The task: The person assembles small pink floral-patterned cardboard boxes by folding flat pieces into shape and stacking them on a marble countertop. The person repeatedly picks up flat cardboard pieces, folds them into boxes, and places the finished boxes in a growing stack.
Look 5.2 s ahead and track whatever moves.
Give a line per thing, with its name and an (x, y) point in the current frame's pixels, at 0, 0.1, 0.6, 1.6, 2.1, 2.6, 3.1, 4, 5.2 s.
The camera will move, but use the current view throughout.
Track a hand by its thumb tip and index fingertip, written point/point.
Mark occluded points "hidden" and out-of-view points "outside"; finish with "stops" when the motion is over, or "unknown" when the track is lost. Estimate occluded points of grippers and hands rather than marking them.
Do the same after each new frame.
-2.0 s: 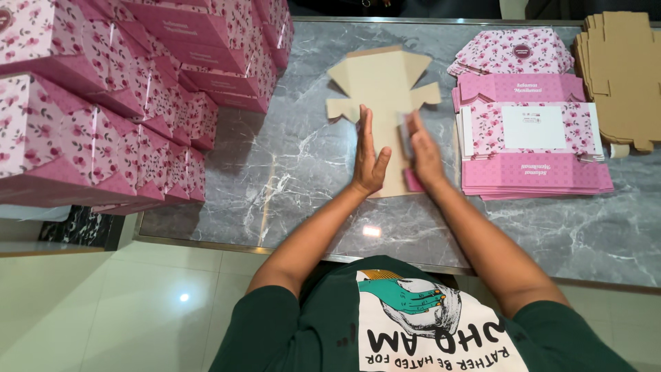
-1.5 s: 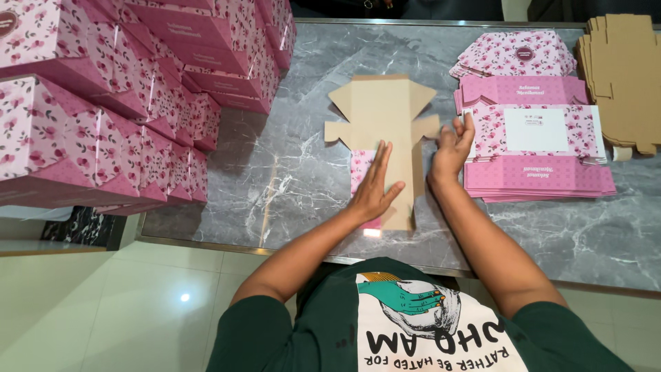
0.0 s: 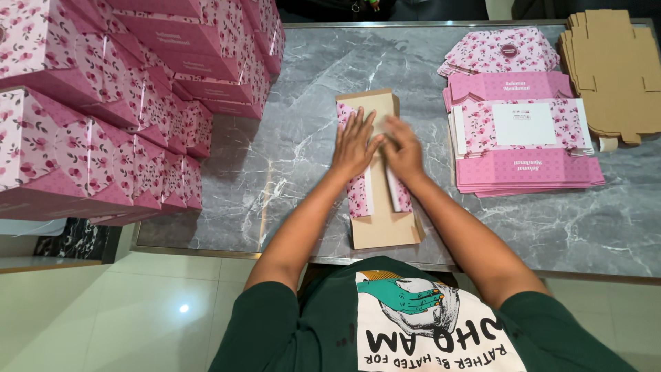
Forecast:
pink floral cardboard box: (377, 168) (380, 167) (363, 148) (359, 153) (350, 158) (357, 160) (340, 175) (359, 109) (412, 122)
left hand: (380, 139)/(372, 114) (378, 139)/(368, 115) (340, 124)/(329, 108) (378, 176)/(379, 169) (383, 188)/(387, 177) (377, 211)/(378, 202) (362, 156)/(377, 161) (407, 159)/(415, 151) (384, 164)/(388, 155)
right hand: (384, 140)/(381, 124) (410, 133)/(411, 116) (396, 229)/(397, 205) (416, 180)/(424, 180) (402, 189)/(409, 183) (419, 149)/(426, 129) (406, 180)/(395, 173) (404, 178)/(404, 147) (419, 146)/(426, 141)

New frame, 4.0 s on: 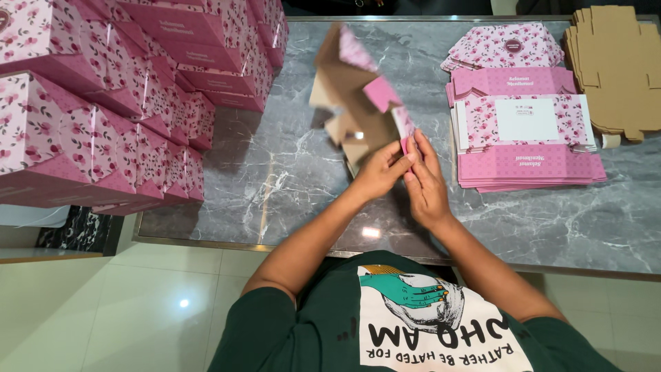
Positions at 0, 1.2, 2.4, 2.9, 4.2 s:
pink floral cardboard box: (364, 103) (417, 117) (444, 128) (382, 128) (378, 125)
left hand: (411, 155)/(418, 147) (388, 159)/(392, 149) (354, 134)/(379, 113) (363, 139)/(374, 132) (387, 156)/(397, 146)
right hand: (408, 172)/(408, 141) (423, 141)/(430, 136) (405, 164)/(409, 154) (425, 160)/(411, 136) (411, 144)/(413, 138)

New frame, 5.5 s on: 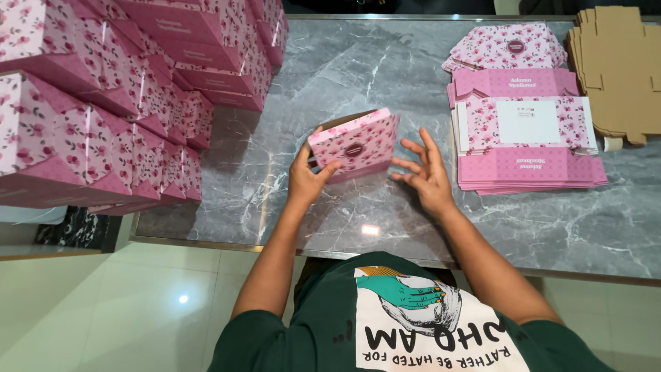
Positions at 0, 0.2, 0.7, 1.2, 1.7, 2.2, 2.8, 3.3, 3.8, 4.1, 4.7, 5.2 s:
pink floral cardboard box: (353, 146) (355, 151) (358, 152) (361, 155) (386, 166) (374, 154) (356, 153) (370, 150) (371, 150) (375, 153) (306, 164) (245, 136)
left hand: (344, 165)/(320, 128) (342, 164)/(314, 127) (331, 155)/(335, 154) (327, 153)/(333, 155) (354, 172)/(342, 143) (351, 186)/(326, 128) (338, 178)/(323, 128) (339, 157)/(332, 125) (346, 162)/(335, 126) (350, 164)/(339, 129) (276, 137)/(262, 126) (286, 162)/(259, 134)
right hand: (408, 174)/(425, 130) (397, 168)/(414, 125) (386, 165)/(396, 140) (388, 166)/(394, 145) (410, 186)/(417, 159) (412, 184)/(421, 160) (390, 185)/(397, 160) (400, 170)/(407, 144) (403, 167)/(411, 138) (403, 163)/(405, 139) (335, 164)/(345, 128) (285, 153)/(285, 132)

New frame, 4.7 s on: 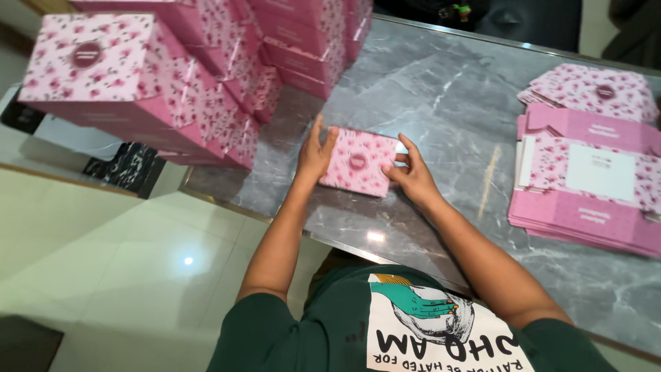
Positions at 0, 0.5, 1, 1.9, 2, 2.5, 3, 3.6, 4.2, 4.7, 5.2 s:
pink floral cardboard box: (358, 161) (305, 120) (306, 102) stops
pink floral cardboard box blank: (599, 157) (599, 157) (599, 157) (599, 157) (599, 157) (590, 166) (653, 151) (441, 156) (435, 152) (438, 146) (435, 145)
left hand: (336, 129)/(323, 115) (337, 155)/(320, 123) (333, 136)/(315, 108) (438, 175)/(443, 137) (449, 183)/(458, 146) (455, 196)/(467, 166) (453, 190)/(461, 159) (421, 240)/(420, 185) (405, 196)/(407, 179) (405, 190)/(413, 177) (405, 203)/(405, 167)
right hand: (385, 169)/(402, 136) (336, 147)/(340, 127) (367, 155)/(361, 143) (503, 218)/(529, 188) (504, 224)/(525, 193) (542, 208)/(547, 205) outside (510, 207)/(516, 198) (463, 224)/(500, 203) (396, 230)/(411, 193) (450, 217)/(477, 187)

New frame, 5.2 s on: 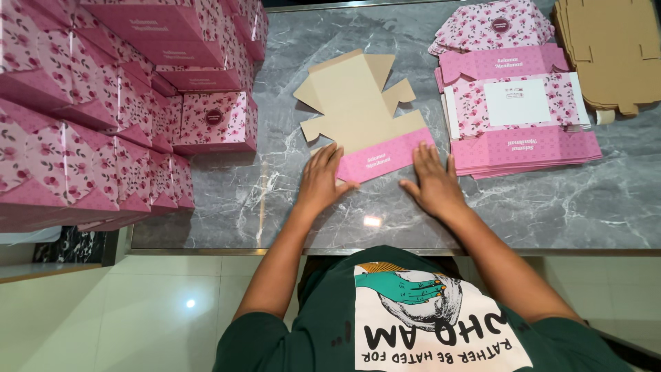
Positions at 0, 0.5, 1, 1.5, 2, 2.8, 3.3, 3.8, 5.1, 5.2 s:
pink floral cardboard box blank: (364, 119) (357, 149) (363, 153) (380, 146) (367, 142) (343, 162) (355, 158) (371, 144) (375, 137) (379, 136)
left hand: (354, 184)/(342, 150) (334, 214)/(330, 204) (322, 152)/(310, 126) (395, 153)/(381, 114) (324, 145)/(302, 114) (281, 166)/(274, 147) (290, 171)/(269, 162) (322, 177)/(291, 168) (351, 199)/(312, 169) (340, 186)/(303, 168)
right hand: (400, 184)/(417, 146) (430, 198)/(429, 139) (405, 173)/(398, 166) (406, 177)/(417, 149) (391, 193)/(386, 177) (392, 138)/(399, 110) (467, 109)/(471, 92) (447, 107)/(448, 83) (375, 163)/(391, 126) (371, 162)/(386, 128)

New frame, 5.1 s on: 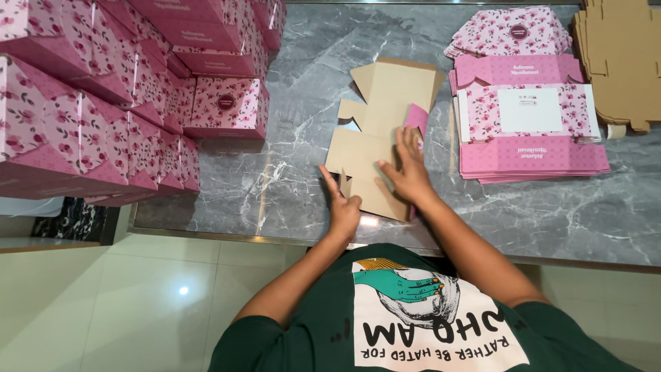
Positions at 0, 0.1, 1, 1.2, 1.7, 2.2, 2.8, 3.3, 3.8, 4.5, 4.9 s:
pink floral cardboard box blank: (384, 138) (389, 138) (376, 128) (374, 133) (389, 149) (384, 151) (383, 155) (391, 149) (389, 131) (366, 144) (364, 142)
left hand: (356, 198)/(319, 166) (346, 185)/(310, 165) (373, 197)/(357, 164) (375, 198)/(359, 170) (377, 203)/(373, 189) (298, 118)/(297, 107) (373, 109)/(361, 91) (336, 154)/(354, 136) (382, 163)/(376, 155) (389, 169)/(391, 157) (393, 177)/(396, 168)
right hand: (382, 164)/(401, 129) (379, 163)/(396, 131) (375, 150)/(376, 126) (427, 132)/(446, 115) (416, 104)/(417, 85) (370, 142)/(373, 114) (367, 156)/(365, 133) (468, 112)/(472, 91) (431, 209)/(444, 183) (416, 170)/(418, 160) (415, 174)/(416, 168)

